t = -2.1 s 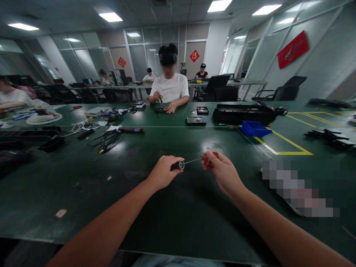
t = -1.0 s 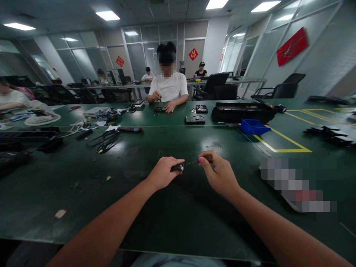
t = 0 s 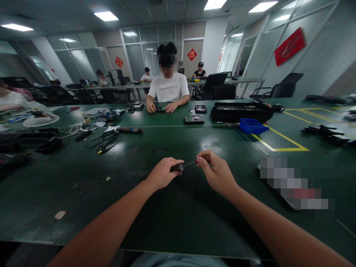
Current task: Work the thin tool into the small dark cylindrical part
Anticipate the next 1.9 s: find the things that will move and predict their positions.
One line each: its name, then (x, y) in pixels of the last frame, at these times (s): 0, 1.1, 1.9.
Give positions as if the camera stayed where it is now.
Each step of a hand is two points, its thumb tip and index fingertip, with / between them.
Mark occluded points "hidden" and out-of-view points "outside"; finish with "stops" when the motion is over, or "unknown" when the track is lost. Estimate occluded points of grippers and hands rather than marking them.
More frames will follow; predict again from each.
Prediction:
dark cylindrical part with silver rim: (178, 168) (173, 160) (170, 158)
left hand: (180, 173)/(184, 162) (183, 163)/(181, 156) (175, 162)/(175, 161)

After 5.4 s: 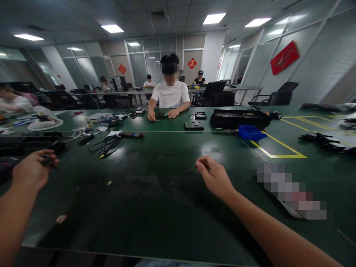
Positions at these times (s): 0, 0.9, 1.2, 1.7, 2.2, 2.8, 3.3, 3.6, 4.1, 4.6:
dark cylindrical part with silver rim: (48, 160) (183, 176) (179, 175) (177, 170) stops
left hand: (49, 156)/(50, 153) (184, 180)/(190, 178) (180, 178)/(185, 176) (180, 174)/(184, 164) stops

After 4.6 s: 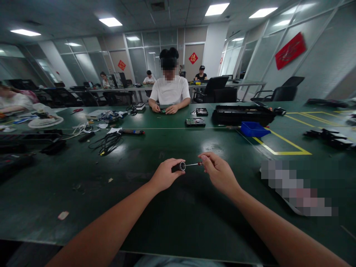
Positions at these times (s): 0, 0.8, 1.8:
thin red-handled screwdriver: (199, 163) (199, 160) (207, 153)
right hand: (202, 156)/(197, 158) (202, 156)/(202, 157) (216, 148)/(213, 150)

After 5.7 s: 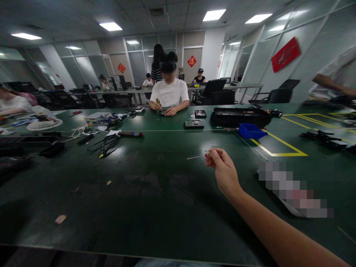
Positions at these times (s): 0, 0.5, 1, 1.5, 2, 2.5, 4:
thin red-handled screwdriver: (204, 155) (203, 155) (201, 158) (200, 162) (200, 165) (199, 160) (197, 164)
dark cylindrical part with silver rim: hidden hidden (80, 162) (171, 164) (178, 173) (179, 167) (178, 168)
right hand: (212, 151)/(208, 151) (211, 151)/(208, 152) (207, 153)/(204, 153) (204, 154)/(202, 160) (202, 156)/(202, 163) (204, 155)/(201, 156) (203, 159)/(196, 159)

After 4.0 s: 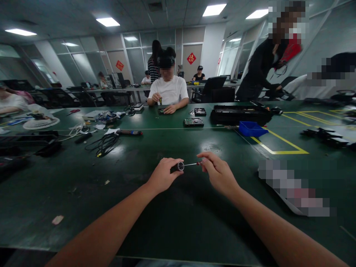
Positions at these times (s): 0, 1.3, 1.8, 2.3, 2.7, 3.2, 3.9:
left hand: (182, 172)/(184, 161) (183, 173)/(186, 162) (182, 173)/(186, 163) (183, 175)/(187, 164) (183, 176)/(187, 164) (182, 172)/(184, 163) (185, 171)/(187, 169)

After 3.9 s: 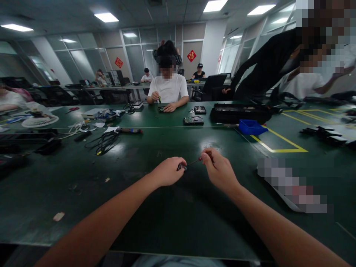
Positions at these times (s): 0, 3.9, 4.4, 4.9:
thin red-handled screwdriver: (200, 159) (197, 161) (198, 162) (194, 166)
dark cylindrical part with silver rim: hidden hidden (99, 151) (175, 163)
right hand: (203, 154)/(201, 157) (200, 155)/(197, 158) (198, 158)/(194, 158) (193, 162)/(190, 161)

